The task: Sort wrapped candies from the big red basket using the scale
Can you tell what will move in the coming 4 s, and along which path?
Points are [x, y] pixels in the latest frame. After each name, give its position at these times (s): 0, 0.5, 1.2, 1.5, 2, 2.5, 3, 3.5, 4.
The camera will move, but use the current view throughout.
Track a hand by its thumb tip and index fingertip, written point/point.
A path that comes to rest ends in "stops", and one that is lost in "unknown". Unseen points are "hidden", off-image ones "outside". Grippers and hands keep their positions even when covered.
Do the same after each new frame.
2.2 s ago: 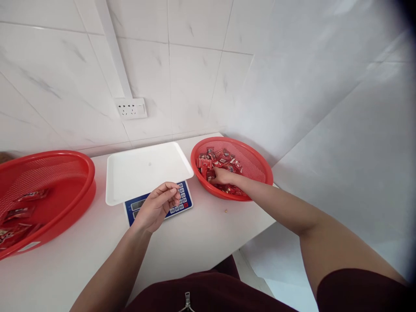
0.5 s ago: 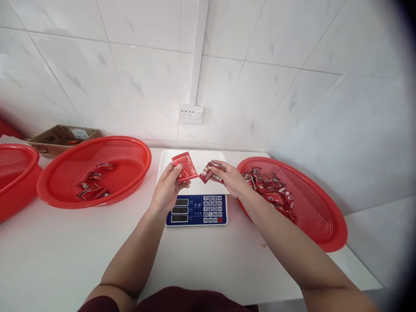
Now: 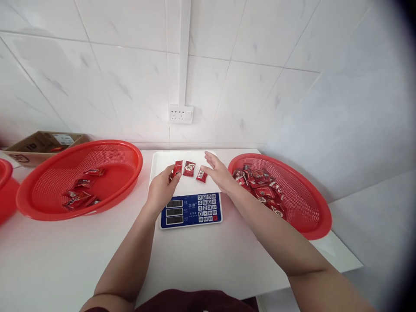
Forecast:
red square candy packet: [176, 170] [190, 182] stops
left hand: [181, 174]/[181, 169] [185, 176]/[177, 159] [193, 179]/[191, 166] [193, 179]/[191, 168] [194, 182]/[194, 171] [194, 182]/[194, 171] [192, 180]/[192, 171] [194, 183]/[193, 173] [197, 184]/[196, 177]
right hand: [202, 166]/[204, 151] [257, 180]/[252, 171] [257, 205]/[249, 190] [265, 199]/[254, 193] [259, 200]/[254, 187] [265, 206]/[263, 200] [271, 183]/[267, 177] [278, 216]/[266, 196] [280, 190]/[279, 193]

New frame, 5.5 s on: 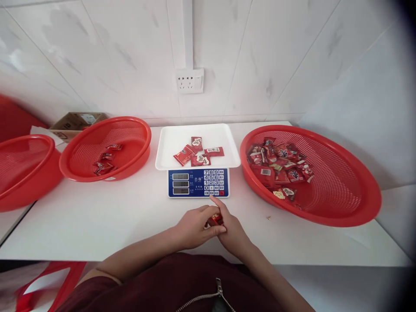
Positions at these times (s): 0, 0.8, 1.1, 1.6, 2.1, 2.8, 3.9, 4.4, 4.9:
small orange-red candy: [215, 219] [193, 148] [197, 151] stops
small red and white candy: [220, 223] [221, 229] [217, 215] [214, 220] [210, 216] [212, 217] [217, 216] [220, 218] [295, 176]
left hand: [223, 229]/[222, 221] [197, 154]/[196, 146] [224, 218]/[225, 205] [214, 219]/[220, 218] [216, 218]/[207, 222] [218, 218]/[208, 226] [217, 214]/[212, 224] [220, 214]/[215, 227] [217, 219]/[208, 231]
right hand: [210, 220]/[209, 197] [211, 225]/[206, 215] [218, 216]/[215, 201] [217, 219]/[210, 206] [214, 217]/[214, 227] [218, 219]/[216, 229] [214, 220]/[215, 233] [217, 219]/[216, 223] [302, 184]/[292, 174]

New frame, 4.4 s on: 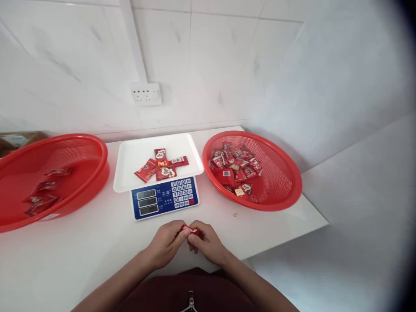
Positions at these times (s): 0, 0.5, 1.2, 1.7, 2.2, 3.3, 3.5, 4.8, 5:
small red and white candy: [192, 231] [249, 178] hidden hidden hidden hidden hidden hidden hidden
pink candy with yellow edge: hidden hidden [242, 158] [198, 148] [151, 155] stops
left hand: [191, 228]/[188, 241] [189, 232]/[182, 248] [190, 232]/[184, 247] [191, 236]/[192, 249] [191, 238]/[193, 248] [193, 240]/[194, 244] [193, 240]/[194, 244] [185, 165]/[187, 160] [183, 161]/[187, 155]
right hand: [189, 234]/[189, 237] [255, 184]/[247, 175] [236, 163]/[237, 164] [190, 151]/[191, 153] [183, 179]/[178, 169] [189, 219]/[191, 228] [189, 219]/[191, 228] [192, 226]/[189, 233] [192, 228]/[189, 233]

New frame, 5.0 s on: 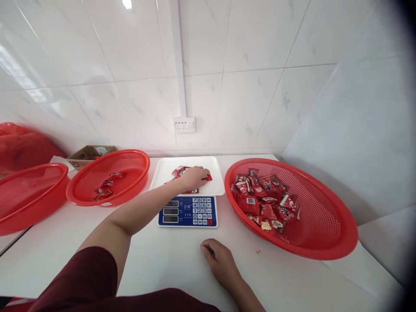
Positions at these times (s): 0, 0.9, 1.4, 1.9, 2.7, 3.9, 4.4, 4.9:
red plastic basket with white sticker: [109, 178] [109, 178] [109, 178] [109, 178] [110, 178] hidden hidden outside
left hand: [204, 179]/[208, 175] [178, 172]/[180, 168] [188, 183]/[191, 168] [194, 187]/[197, 174] [147, 173]/[146, 166] unknown

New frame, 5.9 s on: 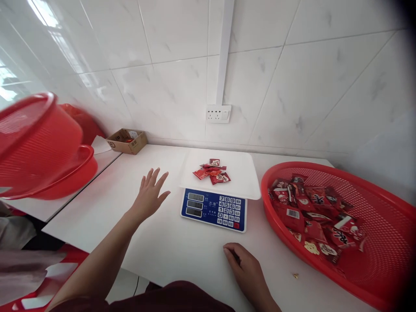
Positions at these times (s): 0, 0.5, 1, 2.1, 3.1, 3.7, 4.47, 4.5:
red square candy packet: [202, 173] [205, 172] [170, 160] [133, 168] stops
red oblong candy with white label: hidden hidden hidden hidden [224, 165] [209, 170] [147, 168] [147, 168]
pink candy with yellow edge: hidden hidden [204, 164] [204, 164] [205, 156] [139, 174] stops
red plastic basket: [68, 176] [68, 176] [68, 176] [135, 162] stops
left hand: [168, 189]/[167, 173] [207, 176]/[209, 166] [164, 163]/[167, 156] [170, 174]/[168, 168] [200, 157]/[203, 156] [208, 175]/[212, 172] [198, 177]/[200, 170] [203, 180]/[206, 173]
right hand: [226, 249]/[223, 252] [228, 245]/[224, 250] [227, 246]/[223, 250] [222, 195]/[219, 196] [233, 163]/[234, 158] [220, 167]/[220, 161] [221, 187]/[217, 184] [221, 186]/[218, 184]

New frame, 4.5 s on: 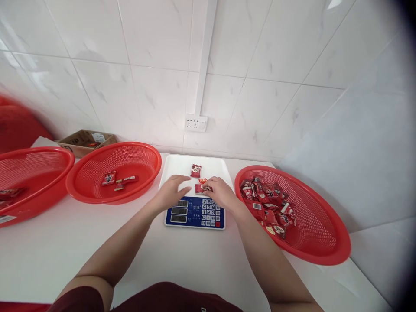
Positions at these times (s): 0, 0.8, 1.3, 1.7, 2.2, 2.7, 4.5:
small dark red candy packet with white logo: [196, 171] [196, 171] [196, 171] [196, 171] [193, 171] [132, 161] [137, 165]
red candy packet with white logo: [203, 188] [191, 168] [155, 167] [123, 167] [123, 167] [123, 167] hidden
small orange-red candy: [203, 181] [207, 176] [206, 171] [187, 180] [136, 184] hidden hidden
left hand: [190, 186]/[191, 179] [188, 170]/[190, 167] [150, 158]/[148, 154] [184, 177]/[187, 175] [143, 179]/[146, 175] [173, 212]/[179, 210] [217, 248]/[220, 252]
right hand: [204, 190]/[201, 188] [210, 179]/[203, 173] [209, 173]/[206, 165] [193, 176]/[191, 169] [197, 178]/[193, 178] [147, 168]/[145, 152] [268, 219]/[260, 204]

